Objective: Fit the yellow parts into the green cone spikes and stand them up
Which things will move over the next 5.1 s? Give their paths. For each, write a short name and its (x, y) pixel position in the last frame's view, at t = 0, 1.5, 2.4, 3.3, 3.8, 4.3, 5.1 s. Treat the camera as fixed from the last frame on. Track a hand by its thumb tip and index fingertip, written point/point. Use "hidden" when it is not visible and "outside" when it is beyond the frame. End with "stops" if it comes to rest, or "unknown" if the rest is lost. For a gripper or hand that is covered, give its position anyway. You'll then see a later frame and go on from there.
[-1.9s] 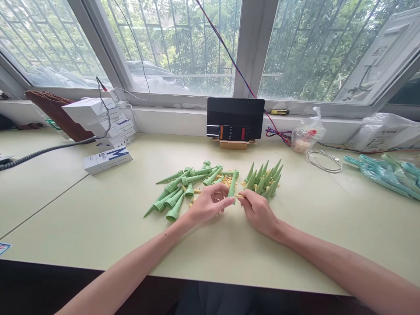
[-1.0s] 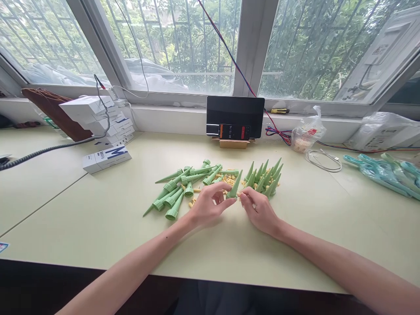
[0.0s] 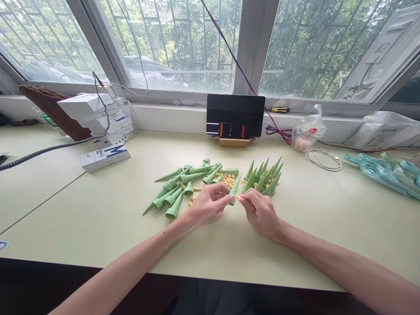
left hand: (236, 197)/(233, 200) (235, 194)/(233, 188) (238, 201)/(237, 192) (237, 196)/(235, 194) (238, 203)/(237, 196) (242, 208)/(241, 203) (239, 205)/(245, 195)
right hand: (242, 200)/(242, 206) (241, 193)/(240, 197) (243, 196)/(243, 207) (242, 199)/(240, 201) (242, 202)/(243, 208) (241, 206)/(245, 217) (236, 205)/(241, 211)

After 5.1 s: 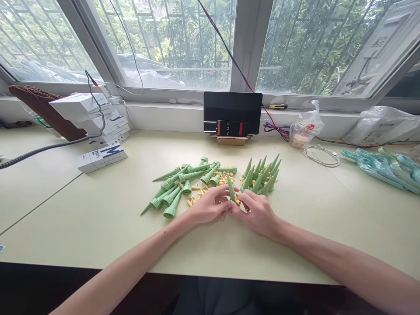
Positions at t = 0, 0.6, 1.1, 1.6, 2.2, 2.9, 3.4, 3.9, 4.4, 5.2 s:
green cone spike: (232, 192) (234, 191) (229, 189) (222, 192) (219, 197) stops
small yellow peg: (238, 201) (237, 204) (234, 195) (228, 196) (225, 200) stops
left hand: (237, 203)/(243, 193) (238, 207)/(246, 197) (234, 194)/(234, 197) (228, 192)/(225, 184) (221, 187)/(222, 185) (214, 181)/(216, 183) (213, 184)/(214, 187) (213, 187)/(213, 191) (209, 187)/(208, 193) (217, 184)/(220, 186)
right hand: (234, 203)/(240, 209) (233, 205)/(238, 211) (236, 196)/(237, 201) (237, 196)/(237, 199) (237, 198)/(236, 200) (236, 196)/(243, 207) (238, 197)/(232, 193) (235, 202)/(227, 198) (238, 199)/(229, 195) (234, 199)/(228, 179)

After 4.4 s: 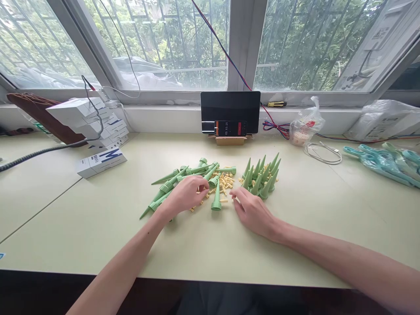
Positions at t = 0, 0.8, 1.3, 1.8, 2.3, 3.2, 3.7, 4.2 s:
left hand: (208, 189)/(208, 195) (216, 185)/(219, 187) (222, 190)/(223, 196) (221, 190)/(218, 202) (222, 189)/(223, 197) (222, 189)/(220, 202) (225, 190)/(232, 198) (228, 191)/(231, 202)
right hand: (238, 200)/(228, 196) (235, 200)/(227, 179) (235, 199)/(226, 184) (237, 198)/(228, 190) (236, 198)/(228, 190) (236, 199)/(228, 190) (235, 197)/(227, 188) (235, 198)/(228, 195)

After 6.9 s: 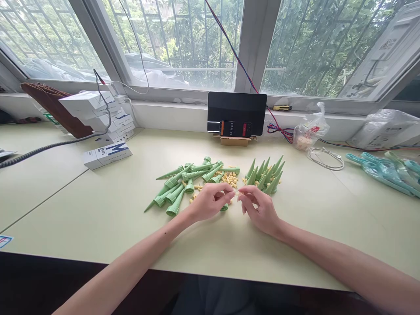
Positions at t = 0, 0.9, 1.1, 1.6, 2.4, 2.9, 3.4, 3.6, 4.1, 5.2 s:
green cone spike: (224, 206) (224, 206) (222, 199) (223, 199) (225, 184) (226, 182) (223, 181) (223, 179) (224, 179) (226, 184)
small yellow peg: (230, 204) hidden hidden hidden hidden hidden hidden hidden hidden (232, 190)
left hand: (235, 195)/(234, 200) (233, 198)/(228, 196) (235, 202)/(228, 196) (235, 203)/(227, 200) (227, 196)/(233, 181) (227, 195)/(233, 182) (230, 192)/(233, 182) (229, 191)/(234, 180) (228, 192)/(233, 180) (230, 196)/(234, 187)
right hand: (242, 196)/(239, 194) (249, 192)/(243, 192) (251, 192)/(243, 192) (248, 192)/(242, 194) (245, 194)/(241, 195) stops

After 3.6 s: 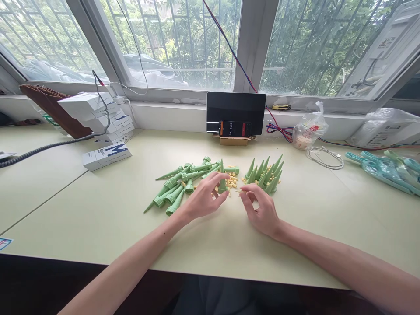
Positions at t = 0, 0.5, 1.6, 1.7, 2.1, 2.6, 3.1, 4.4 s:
green cone spike: (222, 179) (223, 179) (225, 184) (226, 184) stops
left hand: (228, 191)/(233, 180) (228, 192)/(233, 180) (230, 196)/(234, 187) (230, 196)/(234, 187) (231, 198)/(235, 187) stops

